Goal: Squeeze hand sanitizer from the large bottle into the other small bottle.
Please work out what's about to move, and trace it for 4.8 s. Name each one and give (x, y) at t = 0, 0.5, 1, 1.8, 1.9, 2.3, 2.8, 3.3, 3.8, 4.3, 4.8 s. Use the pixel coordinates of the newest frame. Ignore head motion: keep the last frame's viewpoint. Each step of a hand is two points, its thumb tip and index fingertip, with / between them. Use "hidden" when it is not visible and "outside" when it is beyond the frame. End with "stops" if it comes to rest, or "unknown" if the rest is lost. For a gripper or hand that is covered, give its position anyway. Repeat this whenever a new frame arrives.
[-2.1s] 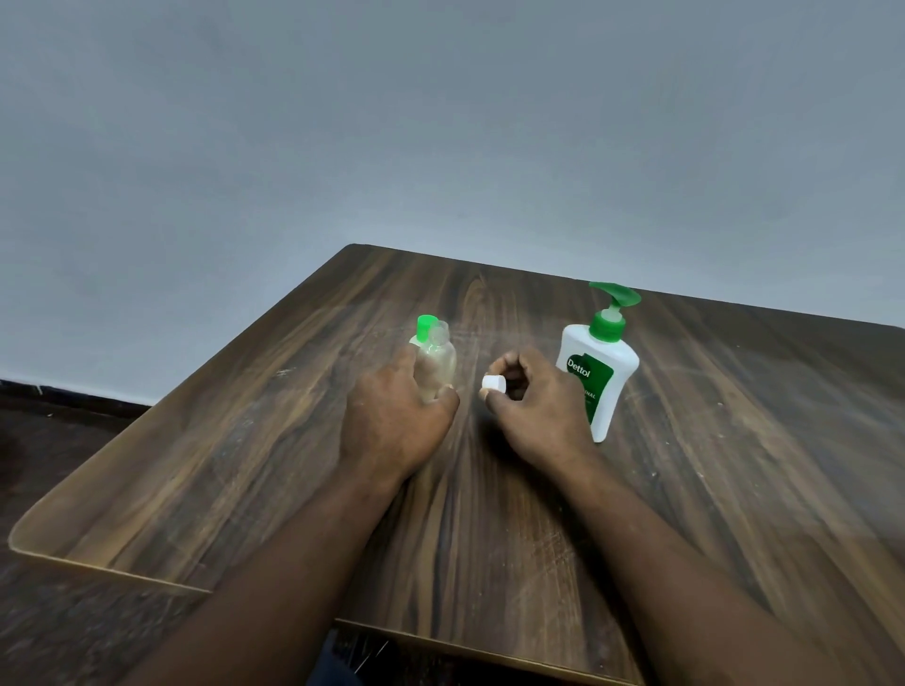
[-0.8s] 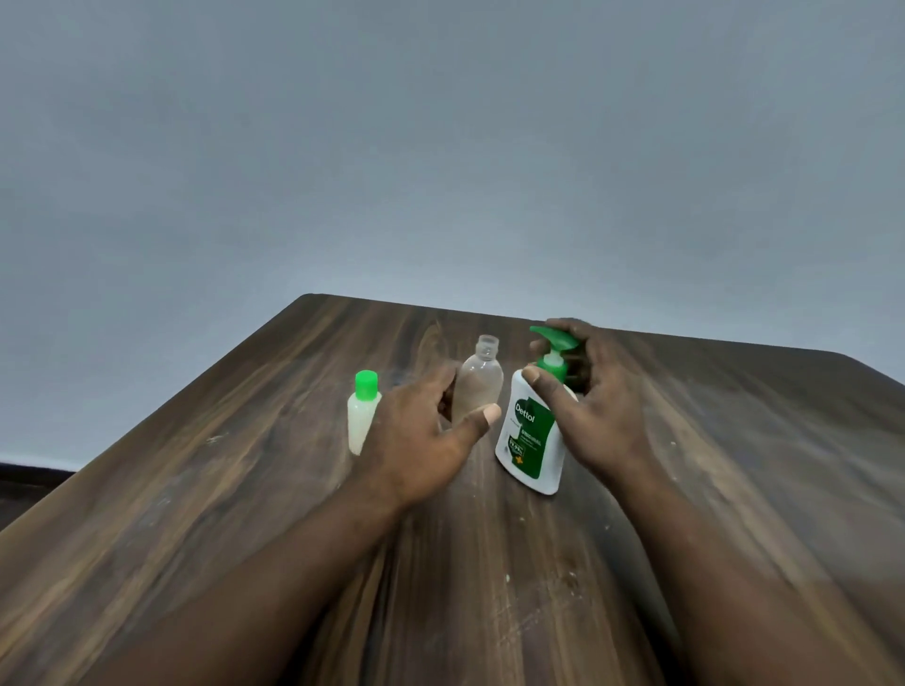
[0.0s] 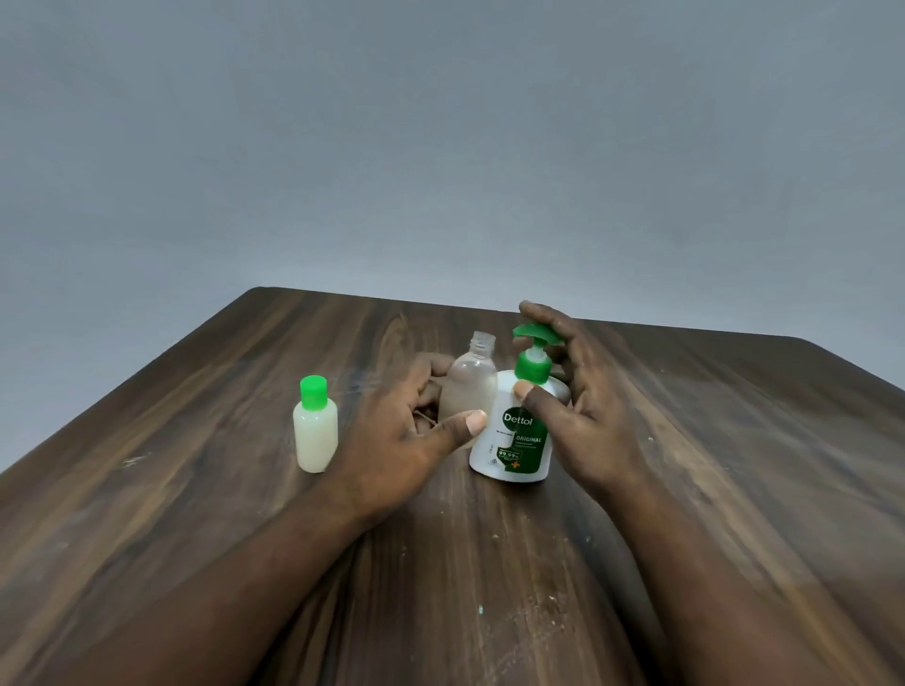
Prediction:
small clear plastic bottle: (470, 385) (479, 382) (465, 366) stops
left hand: (481, 414)/(469, 380) (476, 391)/(478, 364) (431, 356)/(459, 370) (429, 358)/(456, 371) (427, 360)/(453, 373) (430, 359)/(457, 371) stops
right hand: (524, 388)/(533, 313) (493, 404)/(528, 318) (479, 400)/(530, 320) (481, 388)/(528, 328) (483, 387)/(527, 330) (482, 390)/(528, 324) (483, 388)/(530, 325) (481, 384)/(531, 326) (477, 390)/(529, 332) (471, 392)/(526, 330) (470, 392)/(531, 322)

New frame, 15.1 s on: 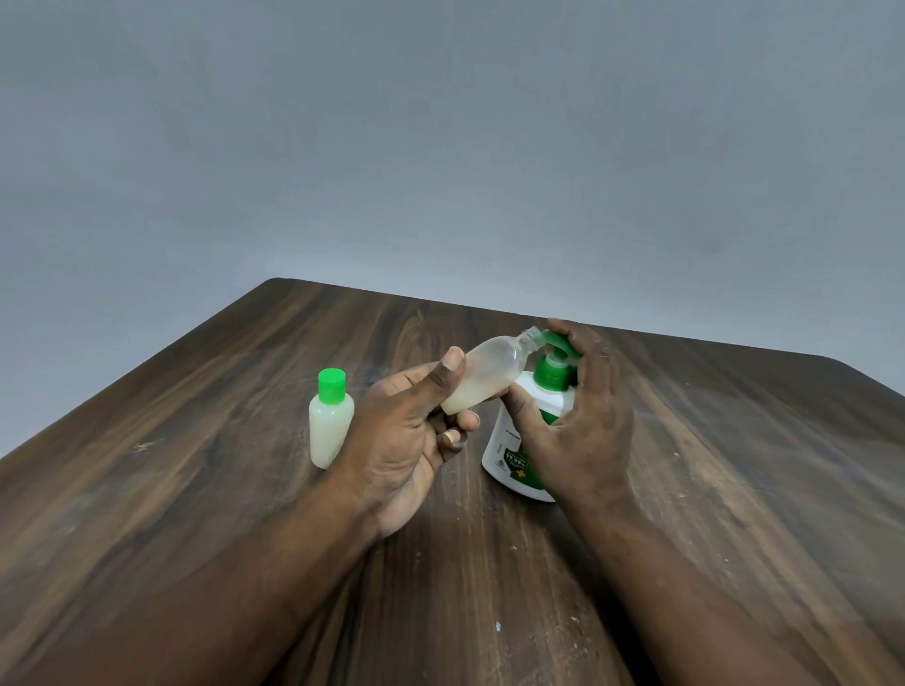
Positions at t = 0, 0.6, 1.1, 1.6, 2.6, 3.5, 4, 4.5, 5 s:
right hand: (502, 383)/(558, 329) (501, 385)/(555, 330) (507, 383)/(557, 334) (505, 379)/(554, 333) (504, 381)/(563, 320) (502, 384)/(557, 308) (500, 387)/(551, 330) stops

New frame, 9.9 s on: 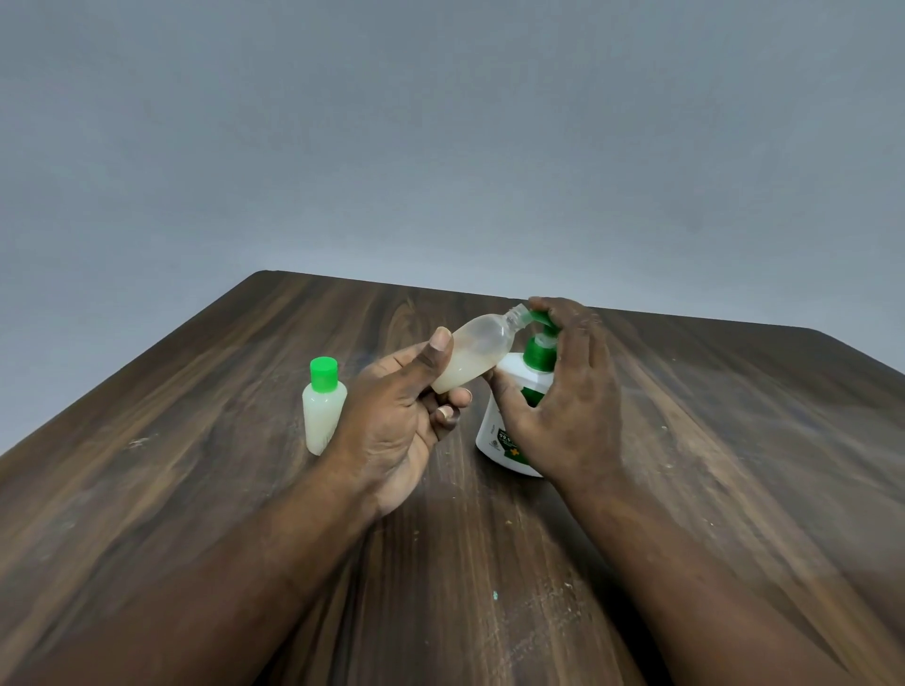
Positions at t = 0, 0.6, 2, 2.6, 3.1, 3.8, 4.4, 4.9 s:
right hand: (490, 370)/(539, 306) (492, 369)/(538, 306) (492, 369)/(538, 305) (492, 369)/(538, 306) (493, 374)/(540, 313) (501, 378)/(556, 311) (513, 367)/(561, 302) (506, 367)/(555, 301)

